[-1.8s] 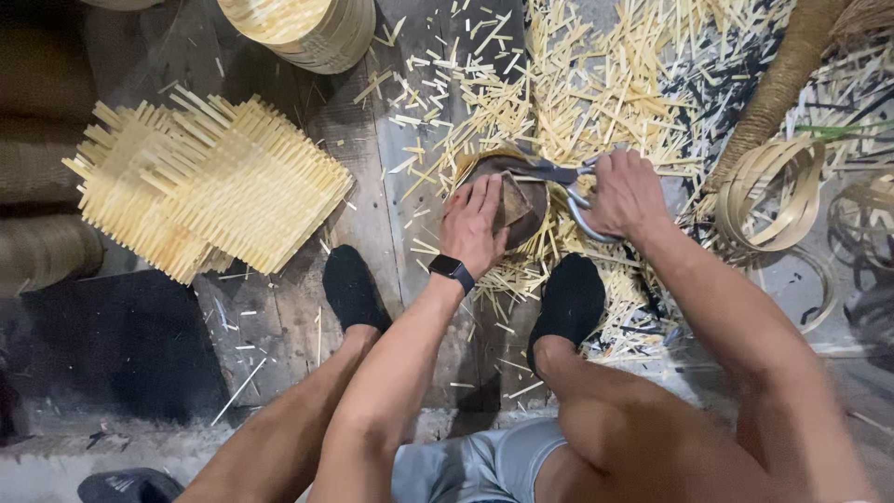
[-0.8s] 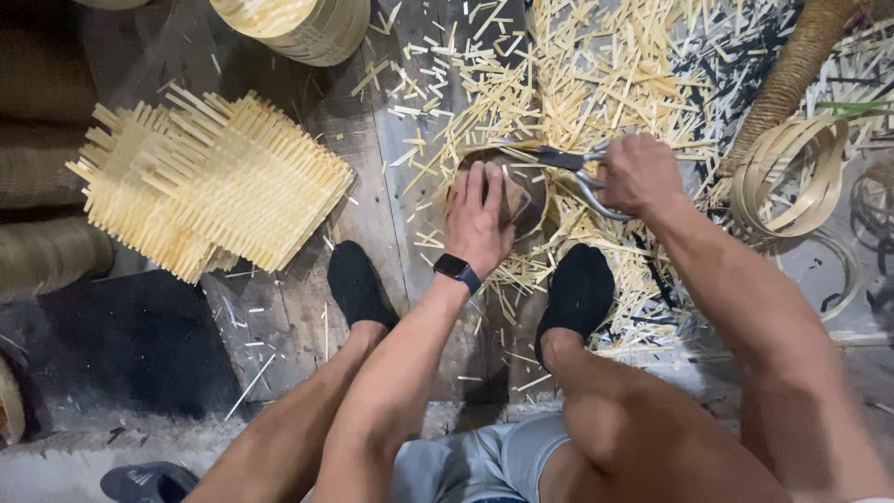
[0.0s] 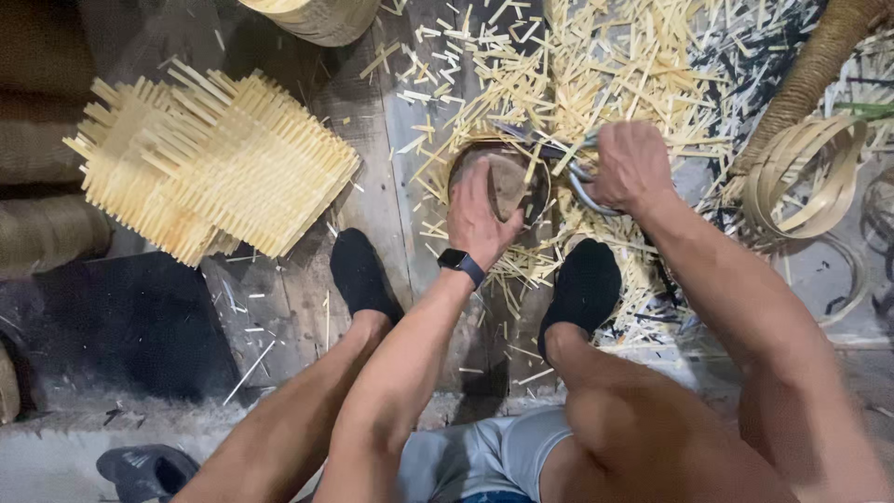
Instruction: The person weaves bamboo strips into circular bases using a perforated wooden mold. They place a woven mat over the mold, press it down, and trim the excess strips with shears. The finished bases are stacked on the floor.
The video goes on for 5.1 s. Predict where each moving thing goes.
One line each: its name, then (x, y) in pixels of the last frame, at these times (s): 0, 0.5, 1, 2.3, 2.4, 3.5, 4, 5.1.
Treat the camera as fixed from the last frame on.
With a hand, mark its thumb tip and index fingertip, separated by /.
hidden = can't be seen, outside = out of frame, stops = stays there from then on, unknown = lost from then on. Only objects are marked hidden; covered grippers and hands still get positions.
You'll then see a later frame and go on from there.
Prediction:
large metal shears: (570, 154) (578, 157) (581, 157) (591, 156) (628, 139) (632, 160) stops
round perforated wooden mold: (499, 184) (493, 187) (493, 186) (499, 191) (505, 186) (517, 200) (518, 205) (537, 199)
round woven bamboo base: (499, 184) (492, 186) (491, 185) (501, 189) (506, 183) (520, 198) (516, 212) (516, 191)
left hand: (515, 214)/(480, 159) (494, 225)/(502, 164) (517, 220)/(471, 152) (494, 228)/(517, 157) (508, 222)/(490, 147) (470, 173)/(457, 180) (470, 197)/(465, 192) (498, 174)/(507, 159)
right hand: (606, 175)/(633, 167) (598, 173)/(619, 167) (593, 173)/(612, 157) (605, 172)/(637, 175) (629, 166)/(661, 161) (561, 211)/(573, 196) (562, 219)/(568, 203) (535, 218)/(563, 179)

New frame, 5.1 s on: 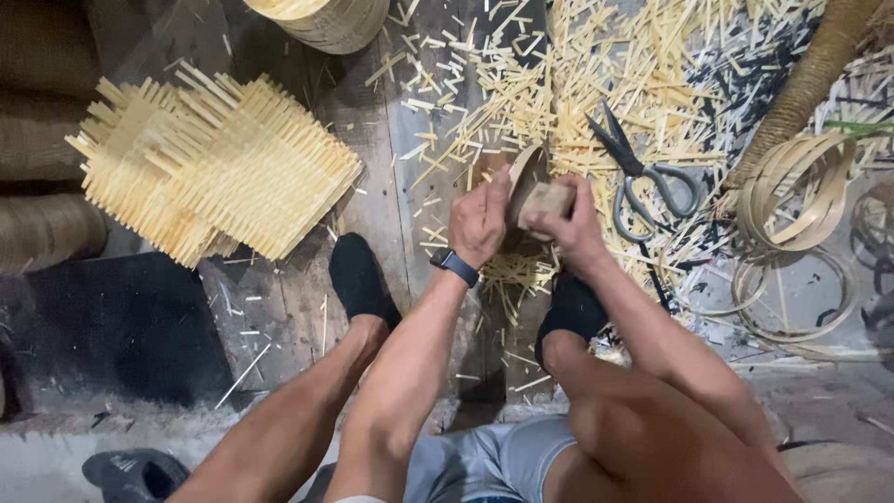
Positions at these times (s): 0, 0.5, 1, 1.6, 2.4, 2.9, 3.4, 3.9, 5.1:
round perforated wooden mold: (534, 200) (571, 210) (642, 180) (642, 188) (521, 187) (483, 191) (483, 191) hidden hidden
round woven bamboo base: (514, 190) (511, 201) (480, 181) outside outside stops
square woven bamboo mat: (265, 169) (265, 169) (265, 169) (265, 169) (265, 169) (263, 159) (245, 119) (489, 186) (486, 191)
left hand: (495, 175)/(504, 160) (482, 176)/(483, 174) (521, 227)/(516, 197) (303, 12)/outside (468, 175)/(468, 186) (296, 196)/(273, 162) (322, 209)/(298, 175) (441, 198)/(425, 179) (479, 194)/(471, 176)
right hand: (532, 219)/(559, 181) (603, 204)/(581, 183) (617, 197)/(675, 153) (622, 200)/(680, 157) (579, 178)/(556, 174) (551, 211)/(548, 212) (566, 190)/(551, 193) (545, 192)/(552, 181) (892, 198)/outside

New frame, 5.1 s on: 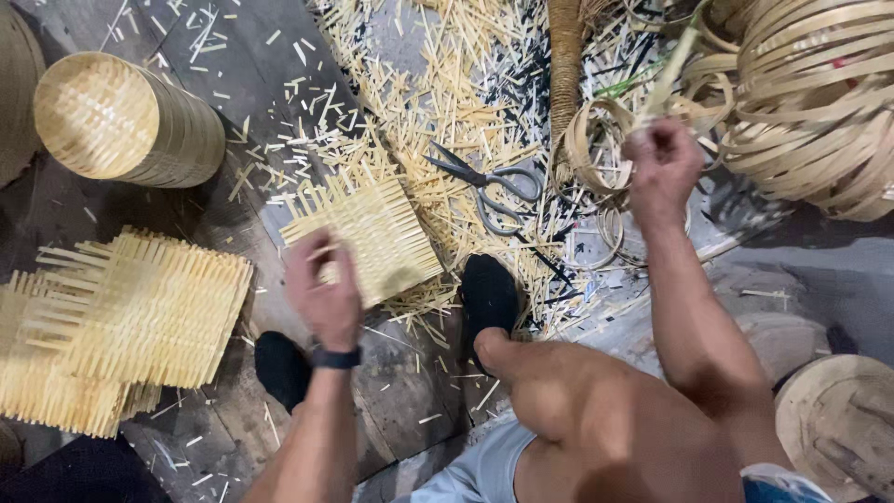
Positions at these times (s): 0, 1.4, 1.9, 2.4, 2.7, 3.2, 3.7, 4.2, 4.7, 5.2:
thin bamboo ring: (668, 84) (337, 253) (363, 274) (363, 247) (363, 246) (364, 249) (373, 237) (402, 257) (391, 262) (393, 256)
left hand: (344, 243)/(329, 231) (234, 245)/(265, 259) (273, 222)/(279, 253) (318, 261)/(311, 254) (319, 259)/(313, 256) (319, 262)/(313, 261) (326, 248)/(320, 250) (377, 210)/(374, 201) (363, 209)/(362, 203) (371, 201)/(368, 207)
right hand: (632, 127)/(635, 129) (376, 165)/(374, 199) (368, 182)/(384, 222) (395, 221)/(399, 211) (396, 219)/(401, 209) (397, 222)/(403, 216) (417, 212)/(423, 210) (405, 289)/(418, 305) (393, 265)/(415, 270) (382, 198)/(395, 210)

